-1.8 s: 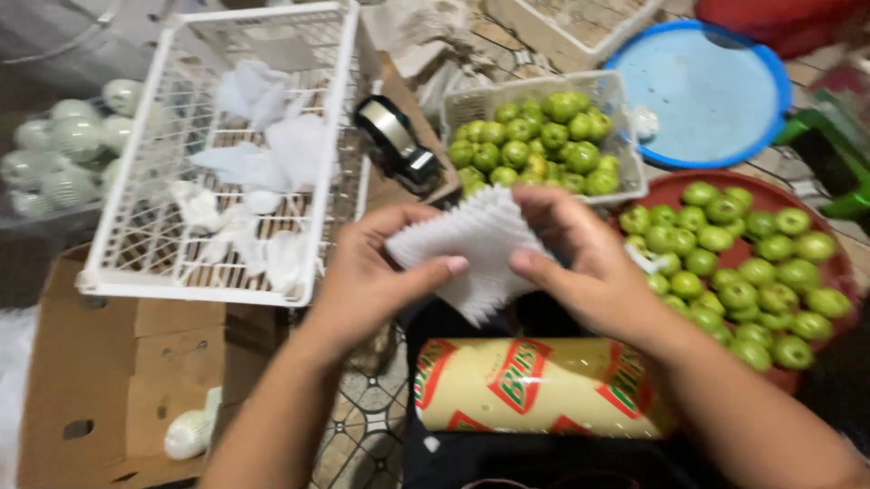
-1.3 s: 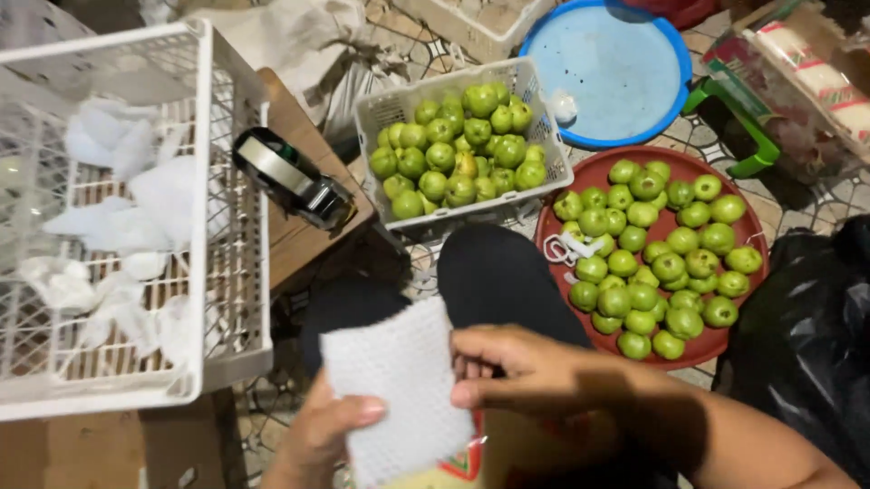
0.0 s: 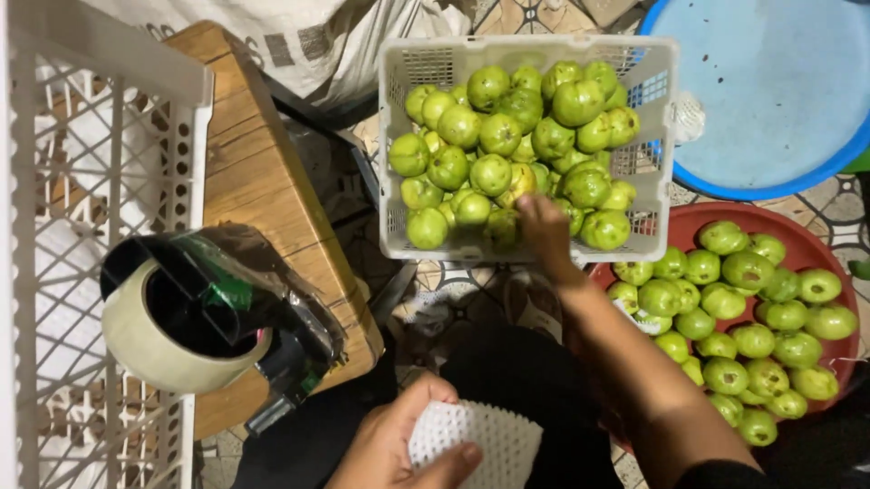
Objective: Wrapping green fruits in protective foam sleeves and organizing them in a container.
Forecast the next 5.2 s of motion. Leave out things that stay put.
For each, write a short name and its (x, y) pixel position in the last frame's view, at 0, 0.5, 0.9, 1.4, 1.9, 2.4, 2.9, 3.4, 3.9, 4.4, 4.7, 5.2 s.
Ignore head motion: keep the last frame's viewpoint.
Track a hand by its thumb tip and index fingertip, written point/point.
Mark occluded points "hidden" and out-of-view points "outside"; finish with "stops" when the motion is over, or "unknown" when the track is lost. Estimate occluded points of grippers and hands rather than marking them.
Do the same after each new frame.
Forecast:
white foam net sleeve: (476, 446) (482, 456) (473, 477) outside outside outside outside outside outside outside outside outside
large green guava: hidden hidden (556, 186) (741, 425) outside outside outside outside outside outside outside outside
left hand: (478, 449)/(457, 423) (482, 481)/(462, 456) outside outside outside outside outside outside unknown
right hand: (520, 197)/(519, 205) (491, 204)/(522, 159) (543, 197)/(577, 158) outside/(735, 333) outside outside outside outside outside outside outside outside

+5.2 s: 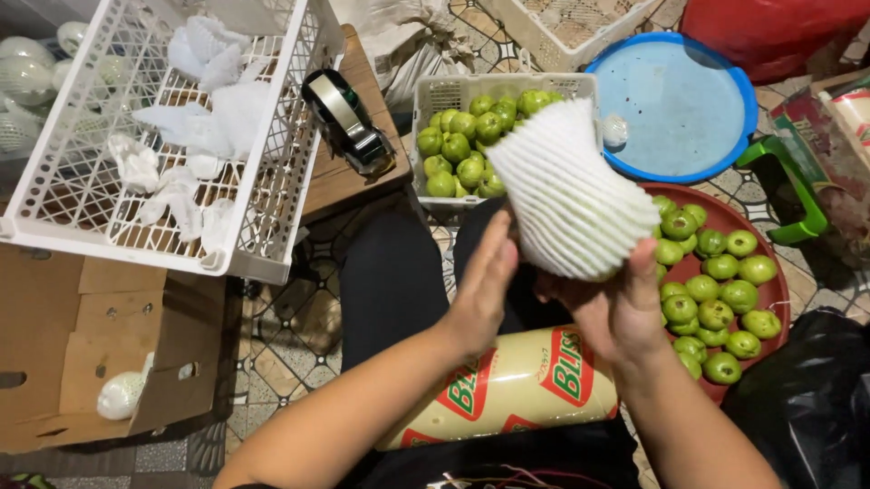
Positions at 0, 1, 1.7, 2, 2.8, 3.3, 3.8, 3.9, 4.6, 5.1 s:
white foam net sleeve: (571, 190) (554, 219) (541, 259) (553, 282) (526, 253) (526, 242) (522, 229) (560, 229) (563, 295) (524, 295)
large green guava: (585, 221) (572, 238) (541, 267) (552, 286) (525, 264) (533, 243) (531, 231) (563, 228) (562, 305) (529, 295)
left hand: (525, 264)/(515, 204) (518, 256)/(545, 219) (526, 232)/(533, 218) (540, 262)/(554, 239) (529, 321)/(531, 220) (515, 261)/(522, 243) (527, 250)/(516, 208) (531, 283)/(508, 236) (504, 261)/(514, 235) (533, 343)/(513, 245)
right hand: (654, 243)/(574, 203) (539, 279)/(593, 193) (520, 300)/(542, 217) (535, 311)/(559, 239) (544, 311)/(550, 220) (528, 277)/(530, 198) (522, 257)/(534, 191) (578, 214)/(573, 173) (627, 239)/(554, 225) (511, 357)/(545, 253)

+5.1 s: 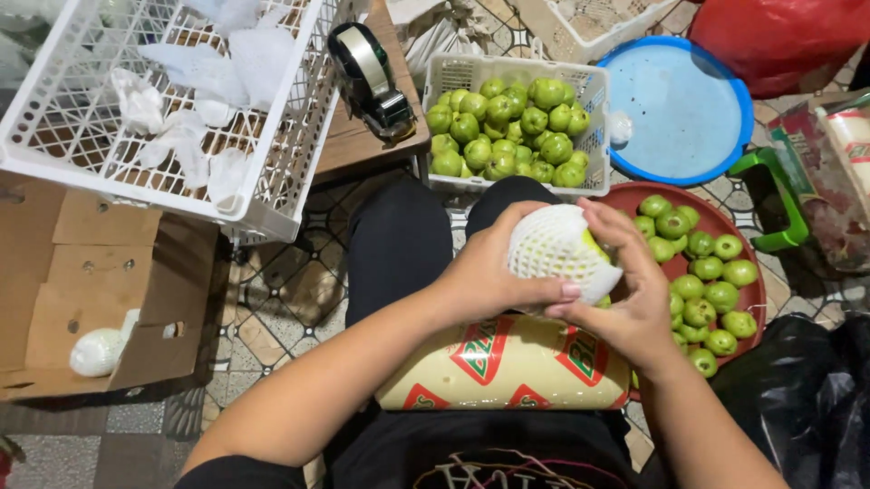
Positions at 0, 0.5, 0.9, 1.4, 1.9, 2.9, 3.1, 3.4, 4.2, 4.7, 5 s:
white foam net sleeve: (560, 254) (547, 288) (573, 278) (627, 255) (642, 264) (685, 347) (614, 393) (663, 292) (647, 276) (555, 292) (537, 299)
large green guava: (565, 254) (558, 295) (575, 278) (625, 255) (640, 264) (683, 346) (614, 391) (656, 295) (641, 276) (555, 292) (537, 299)
Bliss cling film roll: (503, 364) (503, 364) (503, 364) (488, 371) (483, 359) (479, 359) (470, 357) (484, 365) (483, 360) (475, 369) (479, 366)
left hand: (569, 299)/(548, 207) (545, 363)/(549, 230) (564, 345)/(521, 221) (500, 407)/(532, 323) (537, 381)/(536, 382) (543, 336)/(539, 328) (557, 332)/(557, 321) (523, 384)/(548, 348) (515, 359)/(514, 379) (475, 417)/(508, 381) (499, 418)/(494, 407)
right hand: (542, 313)/(586, 213) (549, 355)/(574, 234) (608, 285)/(574, 225) (679, 258)/(637, 224) (697, 270)/(654, 228) (735, 389)/(679, 275) (681, 443)/(614, 336) (739, 330)/(676, 238) (731, 298)/(666, 225) (600, 291)/(550, 247) (570, 283)/(544, 249)

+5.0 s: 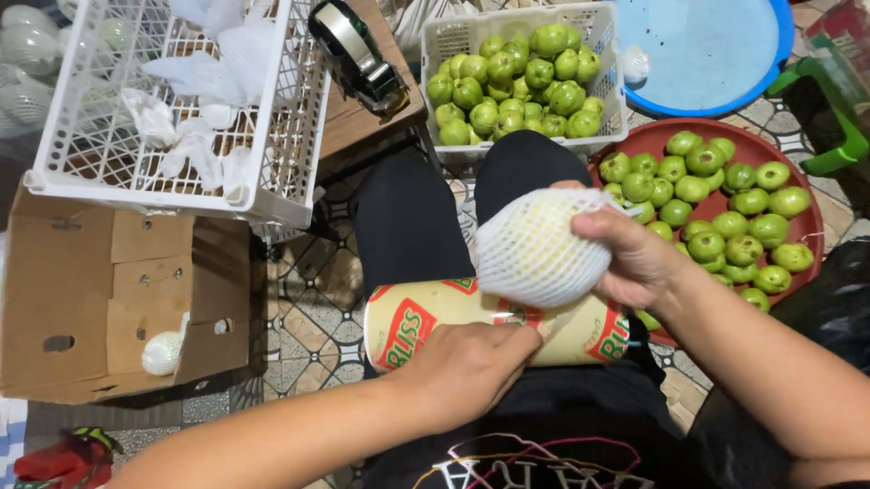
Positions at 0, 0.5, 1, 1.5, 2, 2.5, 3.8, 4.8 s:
white foam net sleeve: (544, 247) (537, 248) (625, 316) (563, 239) (488, 330) (491, 331) (506, 323) (497, 308)
large green guava: (544, 247) (537, 248) (625, 313) (563, 236) (491, 333) (494, 331) (506, 323) (496, 306)
left hand: (518, 369)/(511, 360) (544, 344)/(527, 353) (533, 303)/(535, 313) (554, 393)/(537, 386) (588, 427)/(577, 417) (519, 248)/(514, 256) (468, 251)/(485, 215) (488, 350)/(495, 269)
right hand: (573, 225)/(546, 196) (573, 238)/(549, 196) (663, 313)/(586, 280) (617, 237)/(551, 179) (533, 365)/(502, 309) (548, 297)/(557, 298) (517, 321)/(473, 280) (592, 331)/(593, 269)

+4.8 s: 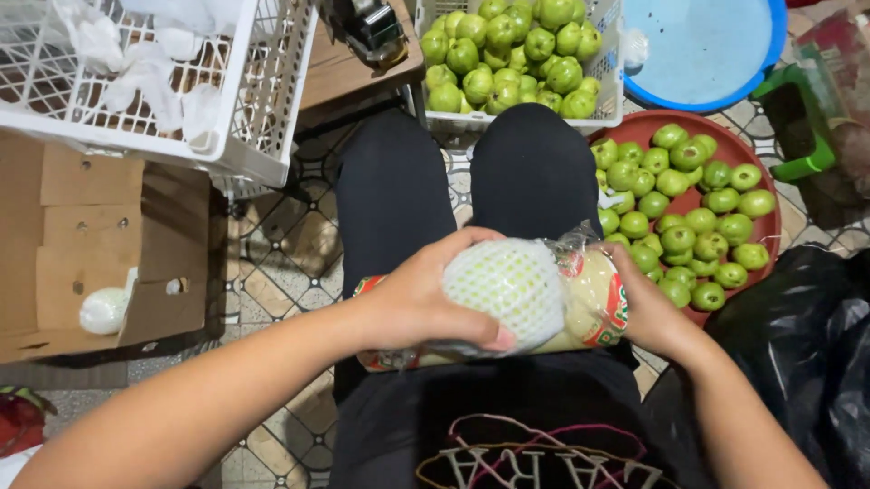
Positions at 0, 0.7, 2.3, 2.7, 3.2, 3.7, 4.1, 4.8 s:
white foam net sleeve: (503, 295) (480, 255) (455, 180) (482, 207) (509, 223) (546, 231) (528, 249) (535, 278)
large green guava: (503, 292) (480, 255) (455, 180) (482, 204) (511, 218) (552, 223) (536, 243) (539, 272)
Bliss cling film roll: (496, 315) (498, 307) (498, 307) (499, 314) (526, 348) stops
blue-handled knife: hidden (688, 362) (732, 288) hidden hidden hidden hidden hidden
left hand: (499, 341)/(505, 253) (479, 238)/(508, 250) (385, 141)/(493, 147) (409, 178)/(505, 162) (445, 222)/(519, 203) (539, 318)/(499, 161) (548, 314)/(514, 188) (545, 348)/(524, 210)
right hand: (582, 320)/(588, 258) (784, 409)/(753, 347) (758, 295)/(762, 303) (612, 270)/(611, 260) (523, 305)/(622, 148) (552, 308)/(596, 174) (592, 276)/(600, 212) (591, 232)/(595, 252)

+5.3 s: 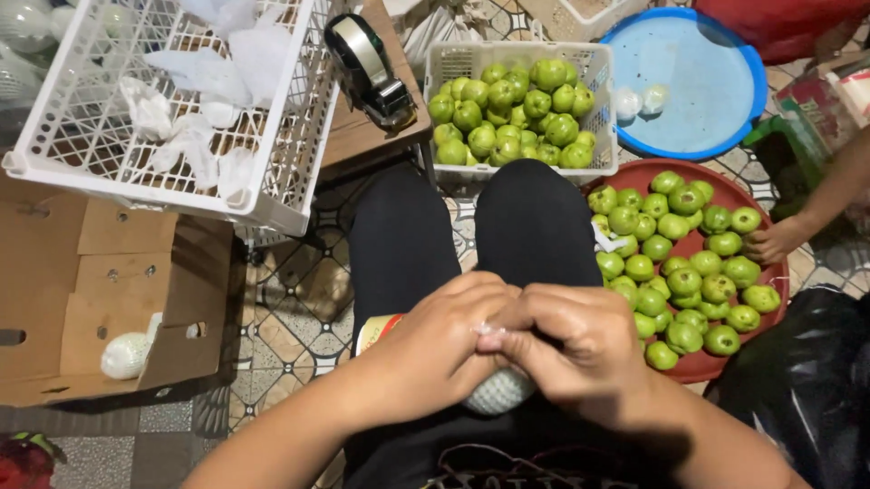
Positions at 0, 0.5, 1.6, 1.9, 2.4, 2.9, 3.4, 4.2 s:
white foam net sleeve: (500, 384) (493, 334) (400, 199) (397, 151) (399, 132) (363, 183) (383, 223) (386, 210)
large green guava: (500, 380) (496, 331) (398, 200) (397, 150) (398, 129) (361, 183) (381, 223) (386, 210)
left hand: (520, 350)/(525, 327) (451, 277)/(461, 264) (384, 196)/(397, 163) (396, 155)/(400, 119) (394, 115)/(408, 115) (332, 187)/(369, 142) (346, 217)/(380, 177) (383, 197)/(386, 174)
right hand: (484, 337)/(490, 341) (554, 307)/(457, 272) (426, 64)/(417, 74) (387, 71)/(400, 90) (408, 61)/(412, 69) (414, 84)/(417, 88) (415, 103)/(424, 112) (382, 177)/(368, 153)

